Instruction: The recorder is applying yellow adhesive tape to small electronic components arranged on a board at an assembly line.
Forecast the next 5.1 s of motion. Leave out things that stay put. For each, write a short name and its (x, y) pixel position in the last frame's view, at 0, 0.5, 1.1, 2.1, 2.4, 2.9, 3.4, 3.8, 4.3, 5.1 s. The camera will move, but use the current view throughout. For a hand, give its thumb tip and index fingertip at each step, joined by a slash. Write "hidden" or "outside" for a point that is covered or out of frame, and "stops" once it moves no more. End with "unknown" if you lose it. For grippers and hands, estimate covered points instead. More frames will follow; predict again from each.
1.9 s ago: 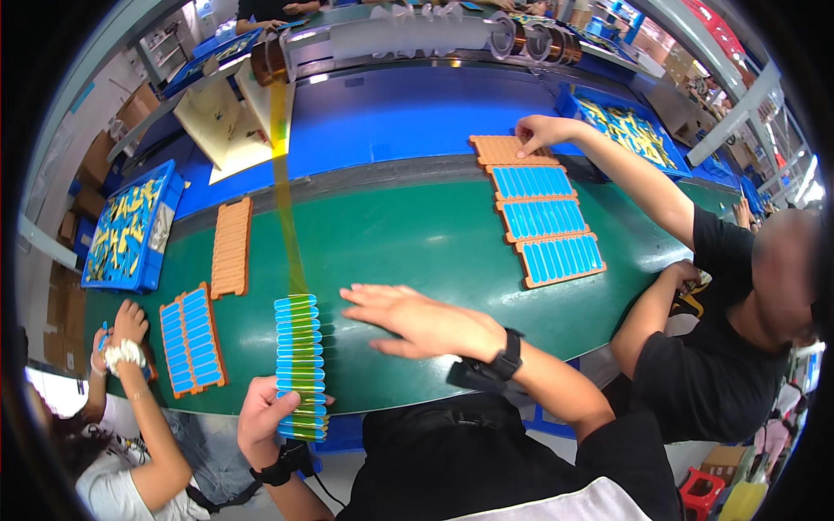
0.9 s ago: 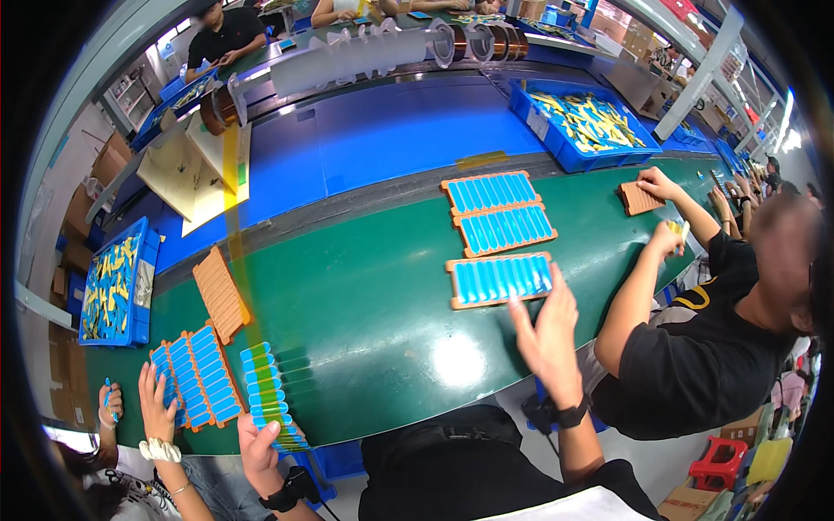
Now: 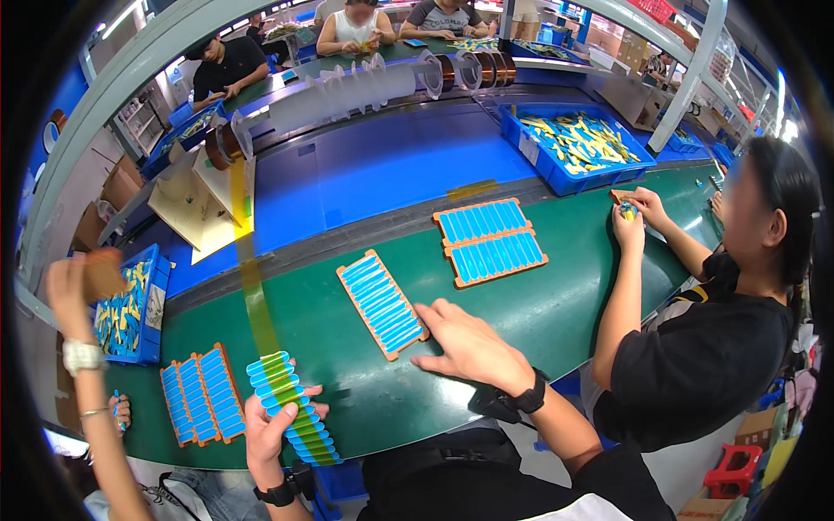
yellow tape strip with blue components: (291, 406) (294, 405) (318, 409) (328, 439) (328, 473) (321, 487) (326, 479) (334, 476) (330, 474) (337, 472)
orange slotted tray: (382, 303) (349, 335) (350, 334) (350, 335) (350, 335) (352, 334) (354, 335) (321, 372) (309, 405) (305, 411)
left hand: (294, 405)/(295, 368) (261, 347)/(277, 341) (286, 358)/(304, 360) (307, 410)/(323, 412) (315, 453)/(328, 455) (310, 474)/(322, 471) (324, 475)/(327, 475) (325, 474)/(328, 465) (327, 472)/(332, 466) (324, 472)/(337, 466)
right hand: (421, 357)/(419, 310) (394, 383)/(385, 344) (394, 384)/(379, 343) (395, 384)/(382, 344) (393, 384)/(381, 344) (408, 370)/(391, 331) (393, 352)/(358, 267) (355, 377)/(323, 309) (334, 375)/(303, 332) (323, 384)/(299, 351)

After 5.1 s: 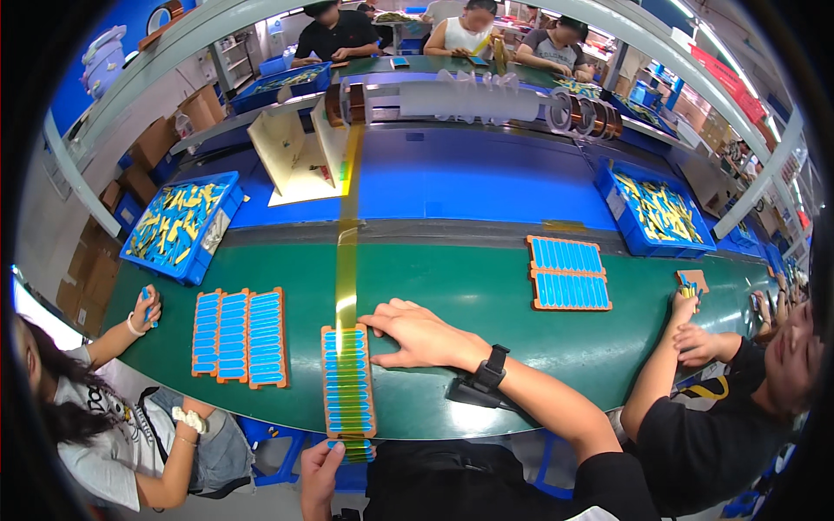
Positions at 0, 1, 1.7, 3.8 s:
yellow tape strip with blue components: (353, 449) (357, 450) (359, 451) (317, 387)
orange slotted tray: (348, 380) (345, 382) (344, 387) (356, 362)
left hand: (340, 446)/(354, 444) (337, 447)/(350, 452) (342, 440)/(358, 443) (283, 437)/(292, 426)
right hand: (377, 359)/(363, 321) (380, 366)/(364, 321) (382, 366)/(368, 327) (364, 440)/(344, 415)

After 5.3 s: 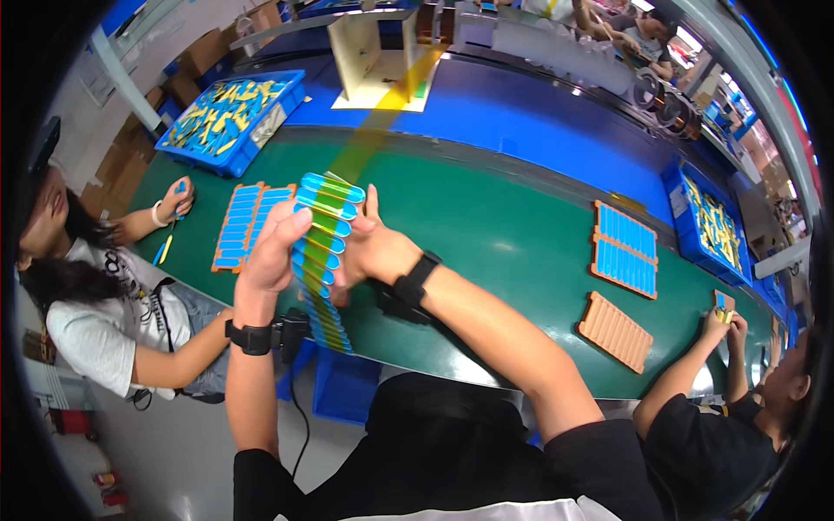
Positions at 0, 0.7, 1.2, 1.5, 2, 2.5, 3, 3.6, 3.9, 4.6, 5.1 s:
yellow tape strip with blue components: (325, 247) (350, 286) (314, 361) (336, 366) (344, 354) (337, 348) (349, 336) (368, 321) (367, 319) (368, 311) (367, 310)
orange slotted tray: (274, 206) (443, 266) (439, 265) (417, 263) (417, 269) (422, 263) stops
wooden stand with two upright panels: (383, 61) (383, 61) (383, 61) (383, 61) (383, 61) (378, 65) (377, 53) (360, 41) stops
left hand: (306, 207)/(352, 206) (365, 238)/(374, 249) (317, 343)/(325, 349) (341, 347)/(352, 351) (352, 345)/(362, 344) (336, 362)/(348, 359) (345, 346)/(359, 340) (369, 319)/(373, 294) (371, 321)/(374, 296) (369, 324)/(367, 288) (361, 307)/(365, 284)
right hand: (344, 299)/(330, 228) (456, 317)/(489, 215) (453, 316)/(482, 211) (442, 290)/(446, 212) (425, 222)/(425, 214) (413, 121)/(427, 96) (404, 99)/(415, 94) (381, 75)/(394, 69) (373, 72)/(386, 67) (367, 67)/(380, 63) (374, 104)/(374, 85)

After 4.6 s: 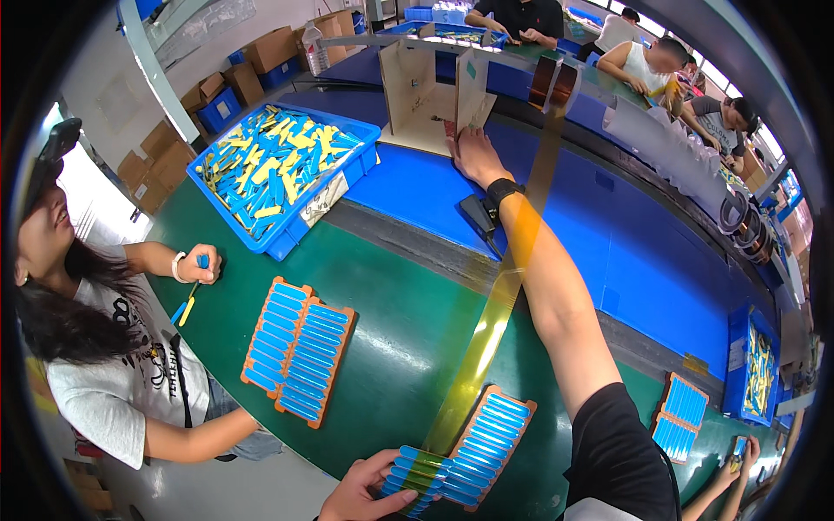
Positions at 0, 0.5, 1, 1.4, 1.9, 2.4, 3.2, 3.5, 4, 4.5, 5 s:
yellow tape strip with blue components: (417, 479) (414, 472) (405, 468) (388, 489) (380, 511) (413, 516) (404, 511) (406, 507) (413, 509) (406, 494) (405, 496)
orange slotted tray: (487, 447) (487, 447) (487, 447) (487, 447) (482, 447) (452, 458) (449, 458) (448, 452) (447, 458) stops
wooden stand with two upright panels: (437, 99) (441, 115) stops
left hand: (416, 492)/(419, 454) (409, 470)/(416, 445) (417, 449)/(427, 435) (393, 478)/(400, 467) (380, 504)/(386, 488) (405, 511)/(420, 504) (394, 498)/(400, 496) (398, 496)/(402, 496) (405, 498)/(403, 505) (401, 485)/(406, 478) (396, 484)/(401, 487)
right hand: (447, 141)/(463, 137) (454, 202)/(455, 172) (544, 379)/(537, 337) (531, 440)/(532, 375) (522, 444)/(536, 384) (490, 450)/(500, 396) (447, 485)/(494, 402) (450, 485)/(489, 400) (455, 490)/(500, 405) (459, 478)/(503, 411) (469, 469)/(501, 414)

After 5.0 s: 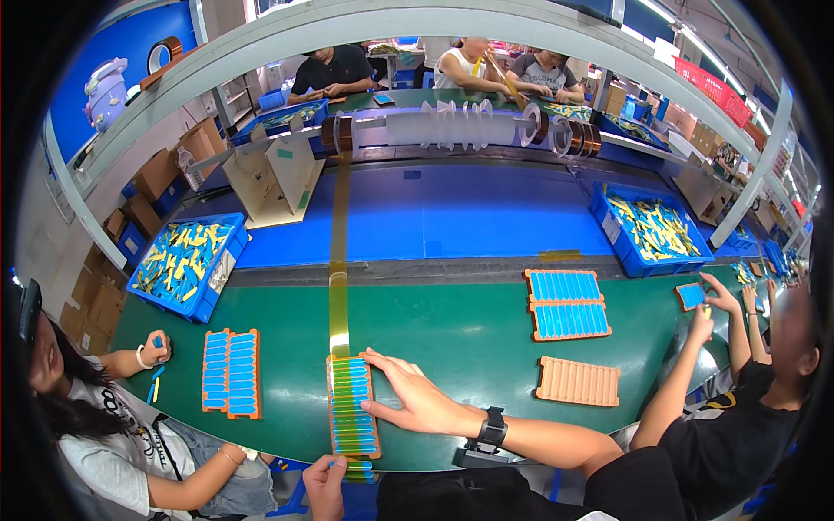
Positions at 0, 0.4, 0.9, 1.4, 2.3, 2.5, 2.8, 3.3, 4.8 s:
yellow tape strip with blue components: (356, 469) (357, 470) (363, 477) (367, 477) (344, 481) (342, 477) (336, 477) (338, 476) (356, 477)
orange slotted tray: (353, 405) (351, 404) (353, 408) (352, 411) (353, 423) (355, 421) (350, 413) stops
left hand: (340, 458)/(350, 463) (341, 460)/(351, 462) (343, 462)/(355, 466) (349, 464)/(364, 467) (318, 469)/(331, 463) (316, 465)/(331, 462) (311, 466)/(325, 463) (310, 465)/(327, 461) (334, 462)/(350, 463)
right hand: (368, 408)/(369, 355) (369, 403)/(367, 353) (386, 385)/(375, 346) (385, 398)/(369, 353) (342, 401)/(336, 393) (341, 401)/(334, 393) (343, 378)/(349, 371) (378, 396)/(383, 392) (381, 404)/(360, 403)

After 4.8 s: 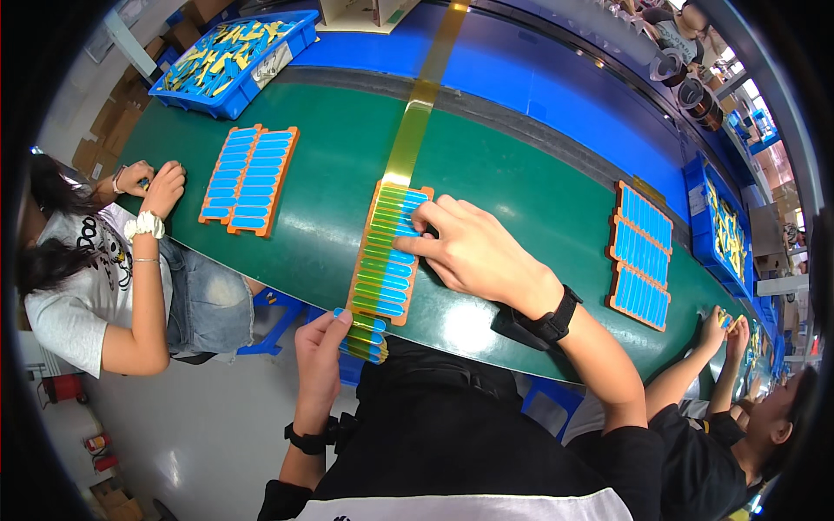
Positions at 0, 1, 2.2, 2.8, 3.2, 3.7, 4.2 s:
yellow tape strip with blue components: (364, 336) (375, 341) (381, 308) (361, 214) (334, 233) (383, 219) (356, 310)
orange slotted tray: (391, 253) (392, 251) (397, 222) (404, 230) (333, 131) stops
orange slotted tray: (640, 297) (640, 297) (640, 297) (640, 297) (640, 297) (578, 295) (428, 222)
left hand: (343, 312)/(361, 317) (361, 314)/(374, 317) (373, 274)/(385, 290) (307, 241)/(329, 234) (292, 257)/(324, 244) (401, 128)/(424, 134) (373, 288)/(382, 285)
right hand: (430, 253)/(405, 245) (390, 320)/(391, 310) (426, 161)/(426, 157) (382, 301)/(387, 237) (521, 218)/(560, 187) (583, 335)/(631, 297) (431, 304)/(471, 264)

